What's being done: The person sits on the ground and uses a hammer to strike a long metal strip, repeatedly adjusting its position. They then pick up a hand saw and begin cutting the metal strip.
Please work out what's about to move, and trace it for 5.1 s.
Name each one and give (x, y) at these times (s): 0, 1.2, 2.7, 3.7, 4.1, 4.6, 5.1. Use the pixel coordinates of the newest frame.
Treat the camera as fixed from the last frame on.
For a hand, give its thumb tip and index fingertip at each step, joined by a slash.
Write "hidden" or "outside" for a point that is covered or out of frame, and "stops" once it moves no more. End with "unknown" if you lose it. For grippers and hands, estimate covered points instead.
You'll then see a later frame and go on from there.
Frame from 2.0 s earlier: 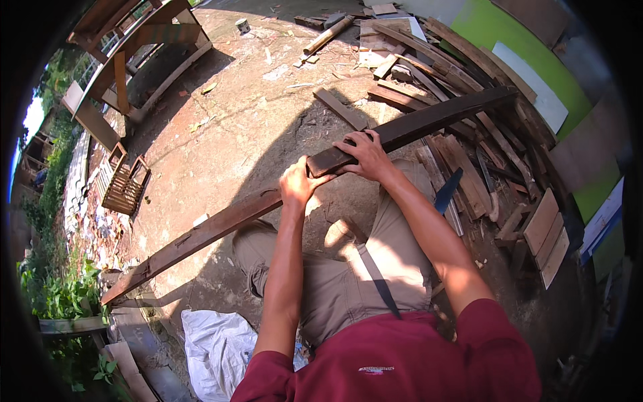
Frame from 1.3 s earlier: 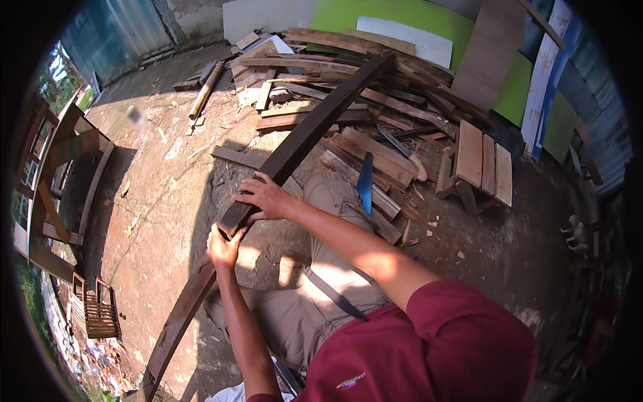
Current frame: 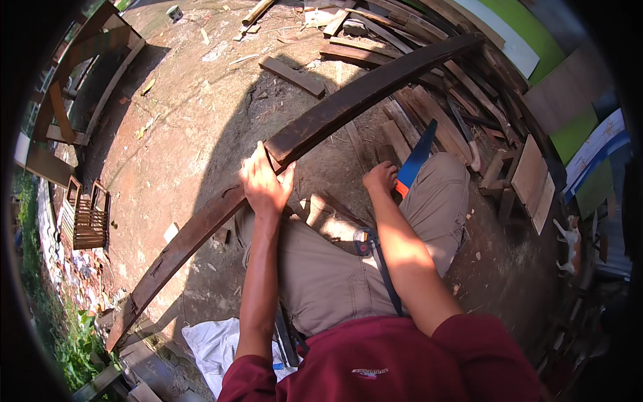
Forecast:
long dark wooden beam: (279, 153) (272, 153) (270, 160) (269, 160) (265, 165) (268, 163) (271, 162)
hand saw with orange handle: (412, 166) (409, 127) (326, 217) (308, 192) (320, 208) (304, 176) (293, 160)
left hand: (292, 163)/(260, 142) (284, 164)/(256, 144) (269, 158)/(261, 157) (271, 158)/(261, 155) (258, 154)/(254, 159) (255, 151)/(256, 164) (256, 151)/(257, 164)
right hand: (368, 176)/(389, 168) (379, 207)/(386, 204) (339, 259)/(340, 260) (328, 233)/(321, 224) (339, 247)/(336, 244) (332, 226)/(323, 204) (319, 212)/(315, 208)

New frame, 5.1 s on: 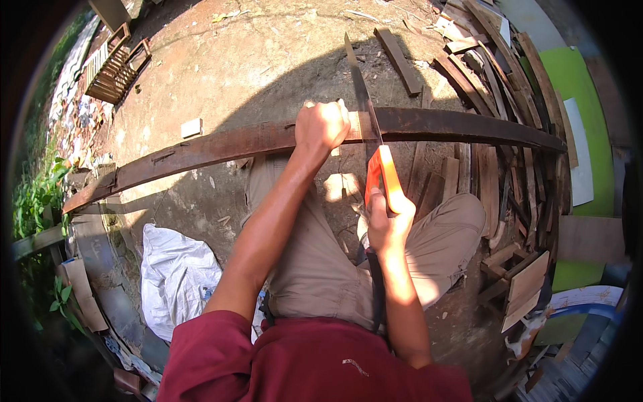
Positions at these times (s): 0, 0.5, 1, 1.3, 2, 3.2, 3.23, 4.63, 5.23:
long dark wooden beam: (348, 127) (345, 127) (345, 129) (348, 126) (343, 129) (339, 130) (340, 130) (341, 134) (325, 143)
hand saw with orange handle: (375, 141) (372, 152) (369, 185) (369, 129) (375, 229) (366, 193) (370, 214) (361, 132) (365, 112)
left hand: (341, 107)/(333, 120) (340, 108)/(330, 121) (337, 110)/(329, 121) (340, 106)/(329, 119) (335, 109)/(325, 122) (335, 106)/(328, 122) (332, 105)/(325, 121) (330, 106)/(320, 93) (329, 143)/(306, 127)
right hand: (372, 205)/(369, 198) (370, 214)/(367, 205) (369, 242)/(370, 224) (367, 189)/(363, 191) (376, 274)/(377, 251) (370, 232)/(368, 217) (370, 262)/(371, 239) (359, 188)/(358, 181) (364, 138)/(362, 156)

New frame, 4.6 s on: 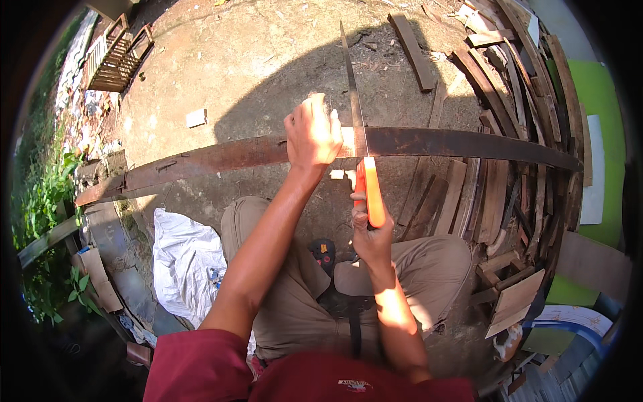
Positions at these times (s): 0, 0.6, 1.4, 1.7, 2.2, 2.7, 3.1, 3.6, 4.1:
long dark wooden beam: (344, 143) (329, 146) (339, 156) (338, 152) (341, 148) (338, 150) stops
hand saw with orange handle: (362, 149) (366, 131) (377, 171) (370, 145) (368, 124) (363, 122) (365, 138) (366, 128) (362, 127)
left hand: (334, 112)/(324, 97) (333, 147)/(311, 127) (331, 177)/(324, 140) (335, 176)/(325, 141) (339, 169)/(326, 132) (335, 168)/(322, 131) stops
right hand: (352, 209)/(354, 197) (361, 162)/(358, 177) (380, 230)/(378, 248) (377, 208)/(379, 229) (372, 174)/(369, 193) (363, 164)/(366, 180) (363, 182)/(365, 199) (364, 182)/(363, 195) (363, 169)/(363, 183)

